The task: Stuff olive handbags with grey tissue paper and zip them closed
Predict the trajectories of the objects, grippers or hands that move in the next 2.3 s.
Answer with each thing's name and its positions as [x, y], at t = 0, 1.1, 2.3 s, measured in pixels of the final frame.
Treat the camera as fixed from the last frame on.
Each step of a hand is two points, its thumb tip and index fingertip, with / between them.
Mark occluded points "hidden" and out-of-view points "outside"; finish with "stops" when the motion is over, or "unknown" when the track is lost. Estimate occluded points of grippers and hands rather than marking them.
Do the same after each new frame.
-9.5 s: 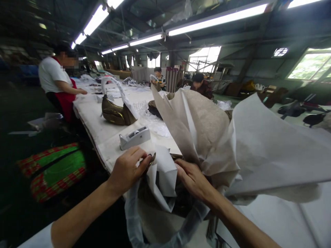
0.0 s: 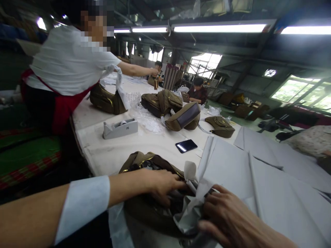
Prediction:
olive handbag with wrapped strap: [153, 196] [147, 192] [150, 184]
crumpled grey tissue paper: [189, 203] [156, 187] [150, 184]
left hand: [171, 207]/[185, 192] [154, 175]/[158, 171] [138, 182]/[139, 179]
right hand: [196, 217]/[201, 219] [178, 206]/[184, 200] unknown

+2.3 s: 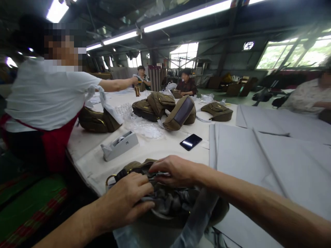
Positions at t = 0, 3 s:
olive handbag with wrapped strap: [165, 196] [159, 176]
crumpled grey tissue paper: [165, 196] [163, 166]
grey tissue paper sheet: [269, 169] outside

